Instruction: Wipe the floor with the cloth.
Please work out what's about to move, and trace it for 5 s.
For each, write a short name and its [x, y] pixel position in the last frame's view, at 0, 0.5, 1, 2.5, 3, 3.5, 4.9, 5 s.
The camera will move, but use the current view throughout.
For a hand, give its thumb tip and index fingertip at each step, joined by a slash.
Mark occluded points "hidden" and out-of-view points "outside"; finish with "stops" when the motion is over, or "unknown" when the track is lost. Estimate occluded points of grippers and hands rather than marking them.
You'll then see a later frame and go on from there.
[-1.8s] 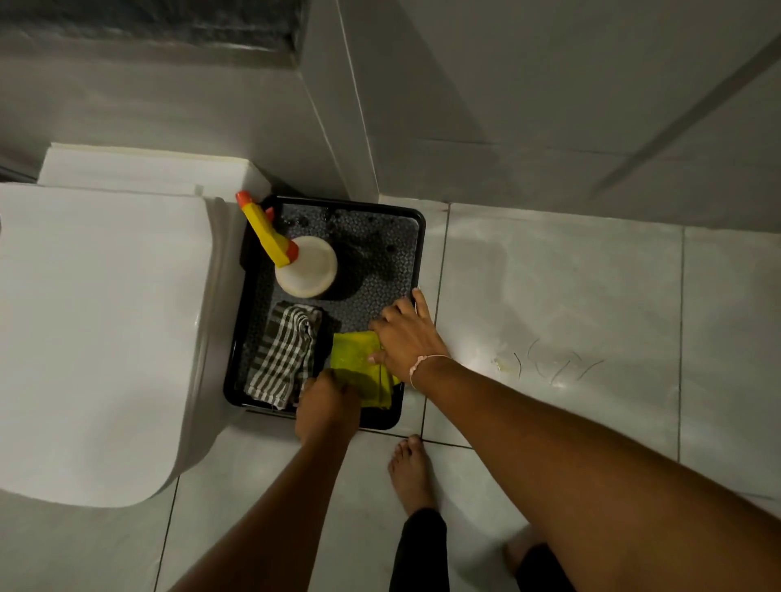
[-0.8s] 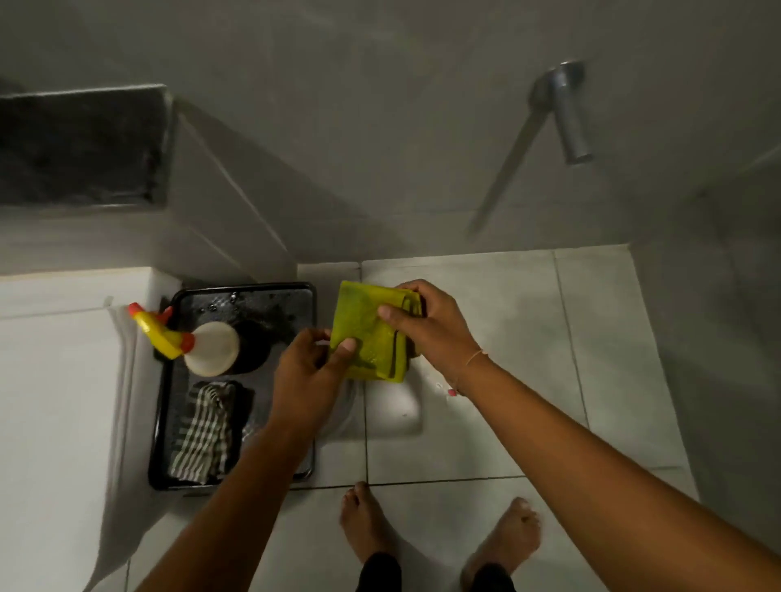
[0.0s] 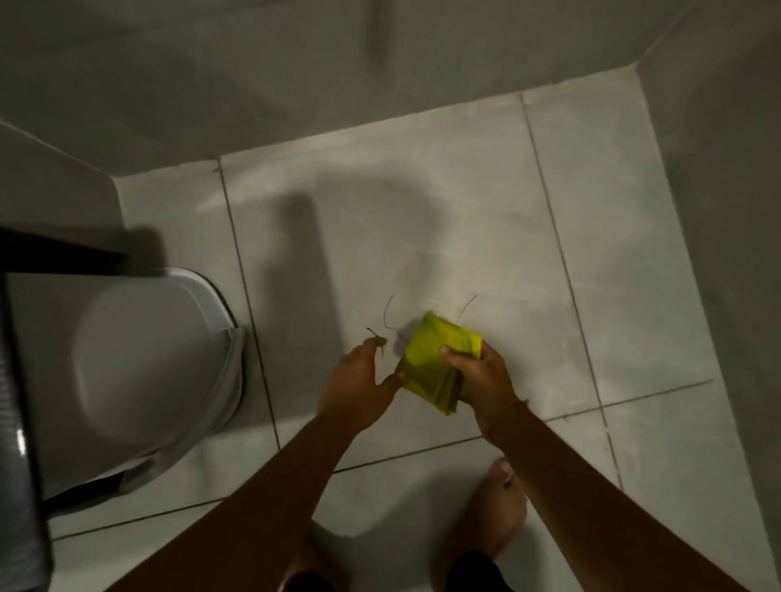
yellow folded cloth: [438, 361] [412, 321] [393, 307] [382, 318] [386, 318] [372, 348] [453, 309] [461, 333]
left hand: [402, 372]/[384, 343] [321, 331]/[307, 298] stops
right hand: [440, 350]/[442, 335] [410, 348]/[391, 318] [392, 335]/[372, 309] [388, 344]/[358, 325] [385, 346]/[363, 323] [378, 378]/[346, 355] [450, 341]/[431, 305] [473, 365]/[445, 332]

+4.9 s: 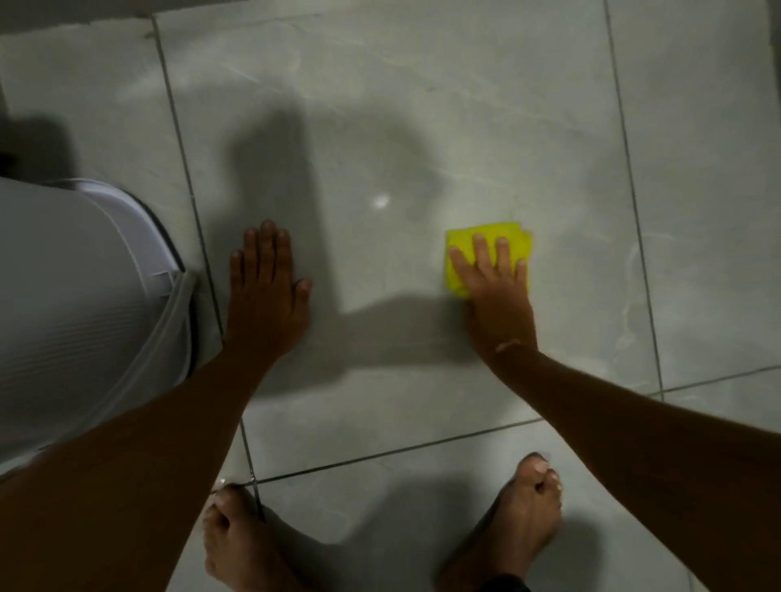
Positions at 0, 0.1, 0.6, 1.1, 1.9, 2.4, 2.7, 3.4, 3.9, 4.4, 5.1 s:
yellow folded cloth: [487, 259] [495, 293] [564, 236] [512, 215] [471, 214] [450, 187] [366, 180] [353, 243] [418, 259] [406, 349] [462, 219]
right hand: [481, 303]/[458, 252] [509, 335]/[475, 290] [536, 269]/[551, 216] [506, 254]/[484, 207] [484, 252]/[446, 217] [441, 230]/[425, 178] [389, 228]/[340, 190] [360, 282]/[323, 248] [413, 309]/[385, 259] [424, 392]/[375, 364] [437, 258]/[429, 206]

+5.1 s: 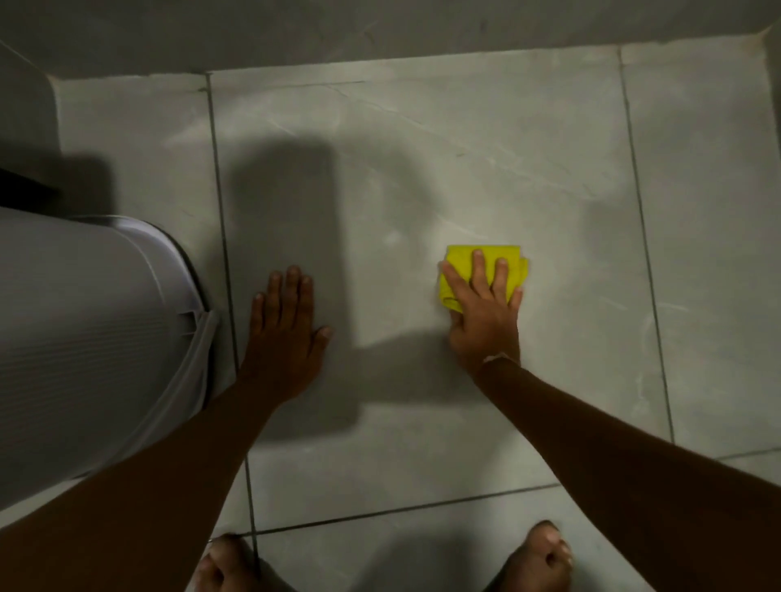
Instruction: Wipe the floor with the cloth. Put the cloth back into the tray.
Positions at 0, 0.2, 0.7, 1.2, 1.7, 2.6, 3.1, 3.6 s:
yellow folded cloth: [483, 278] [524, 218] [479, 157] [397, 304] [519, 350] [425, 575] hidden outside
left hand: [324, 330]/[302, 286] [325, 329]/[303, 286] [325, 330]/[303, 288] [326, 329]/[304, 287] [328, 330]/[304, 287] [312, 525]/[360, 563] unknown
right hand: [456, 314]/[451, 263] [496, 249]/[506, 202] [456, 195]/[446, 148] [408, 345]/[368, 318] [538, 396]/[493, 357] [468, 539]/[431, 487] unknown

